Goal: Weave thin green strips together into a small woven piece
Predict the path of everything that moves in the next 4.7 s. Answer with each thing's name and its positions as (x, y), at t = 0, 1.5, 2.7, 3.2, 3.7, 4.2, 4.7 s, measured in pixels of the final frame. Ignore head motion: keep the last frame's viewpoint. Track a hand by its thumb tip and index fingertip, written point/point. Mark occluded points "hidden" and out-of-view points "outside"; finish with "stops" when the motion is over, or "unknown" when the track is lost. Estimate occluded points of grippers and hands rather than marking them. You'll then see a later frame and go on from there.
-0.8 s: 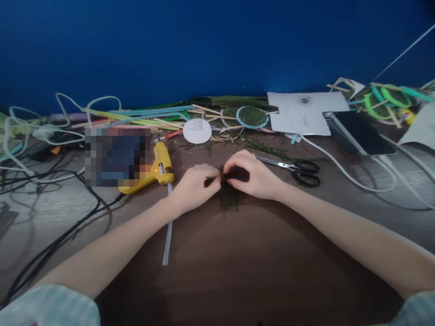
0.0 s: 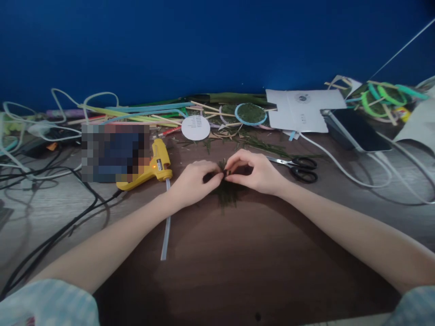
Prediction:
right hand: (226, 180)/(228, 171) (232, 171)/(238, 171) (230, 178)/(225, 177) (229, 171)/(230, 165) (230, 171)/(231, 165) (231, 170)/(233, 168) (230, 181)/(233, 172)

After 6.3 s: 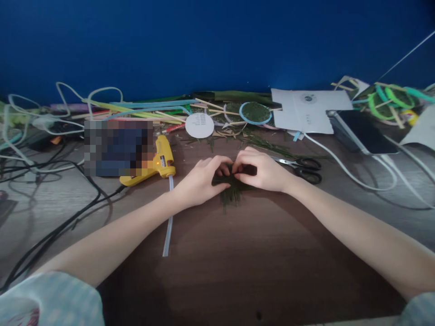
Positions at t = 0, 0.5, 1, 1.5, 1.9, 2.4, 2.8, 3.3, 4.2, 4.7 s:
woven green strip piece: (232, 184) (228, 176) (227, 175) (229, 175) (231, 174) (234, 176) (235, 179) (229, 183) stops
left hand: (226, 185)/(231, 167) (224, 177)/(218, 168) (223, 177)/(216, 170) (220, 171)/(217, 169) (220, 180)/(231, 181) (221, 178)/(229, 176) (224, 181)/(230, 182) (215, 164)/(226, 167) (208, 160)/(218, 158) (208, 162)/(218, 158)
right hand: (237, 175)/(237, 176) (234, 169)/(236, 170) (231, 174)/(231, 172) (236, 164)/(233, 166) (243, 158)/(236, 159) (259, 149)/(250, 147) (263, 146)/(261, 141) (263, 137)/(260, 137) (260, 143)/(259, 143) (264, 133)/(260, 136)

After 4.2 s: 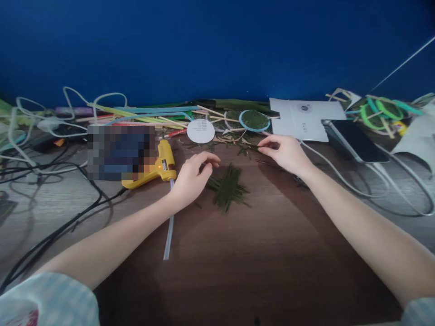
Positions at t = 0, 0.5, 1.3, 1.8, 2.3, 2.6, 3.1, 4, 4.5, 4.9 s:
thin green strip: (249, 147) (251, 142) (241, 146) (237, 149) (236, 149) (236, 149) (231, 162) (230, 167) (229, 169) (229, 171)
left hand: (209, 164)/(219, 163) (208, 166)/(218, 163) (225, 181)/(222, 183) (225, 183)/(221, 164) (225, 184)/(224, 162) (225, 184)/(224, 162) (223, 183)/(222, 164) (222, 182)/(226, 162) (222, 183)/(225, 165) (222, 183)/(225, 167)
right hand: (259, 149)/(258, 149) (263, 140)/(259, 142) (254, 146)/(252, 150) (250, 150)/(250, 154) (250, 149)/(250, 153) (250, 149)/(249, 153) (243, 160)/(243, 163) (240, 172)/(239, 176) (237, 174)/(239, 176) (237, 176)/(241, 178)

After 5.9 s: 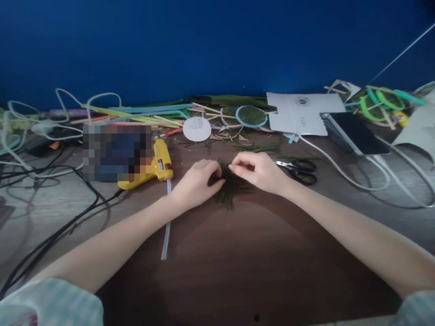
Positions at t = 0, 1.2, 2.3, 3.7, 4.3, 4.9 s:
left hand: (220, 180)/(219, 178) (217, 172)/(221, 178) (217, 172)/(220, 179) (215, 172)/(220, 176) (217, 175)/(222, 177) (215, 179)/(223, 170)
right hand: (230, 167)/(235, 174) (227, 170)/(225, 163) (229, 168)/(224, 166) (228, 172)/(228, 170) (228, 176)/(225, 177) (233, 165)/(231, 166)

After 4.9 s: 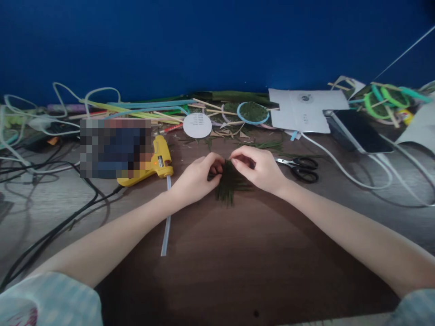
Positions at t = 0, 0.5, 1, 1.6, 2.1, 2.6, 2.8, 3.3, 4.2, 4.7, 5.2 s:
left hand: (216, 177)/(223, 167) (217, 178)/(223, 166) (218, 177)/(225, 170) (220, 178)/(225, 174) (222, 174)/(224, 176) (220, 174)/(223, 177) (219, 174)/(222, 178) (219, 172)/(221, 179) (221, 168)/(223, 175) (219, 176)/(225, 166) (218, 178)/(225, 167)
right hand: (233, 162)/(231, 163) (232, 170)/(240, 168) (235, 165)/(242, 167) (234, 167)/(238, 173) (234, 159)/(233, 160) (234, 167)/(230, 164) (235, 167)/(232, 164) (234, 168)/(235, 165) (234, 176)/(234, 175) (235, 168)/(234, 171) (233, 166)/(232, 166)

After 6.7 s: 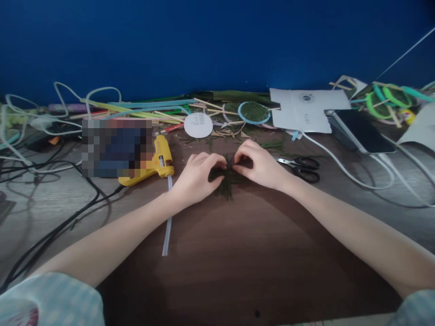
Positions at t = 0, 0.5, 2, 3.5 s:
right hand: (235, 167)/(238, 165) (232, 163)/(240, 166) (231, 159)/(232, 159) (239, 162)/(233, 167)

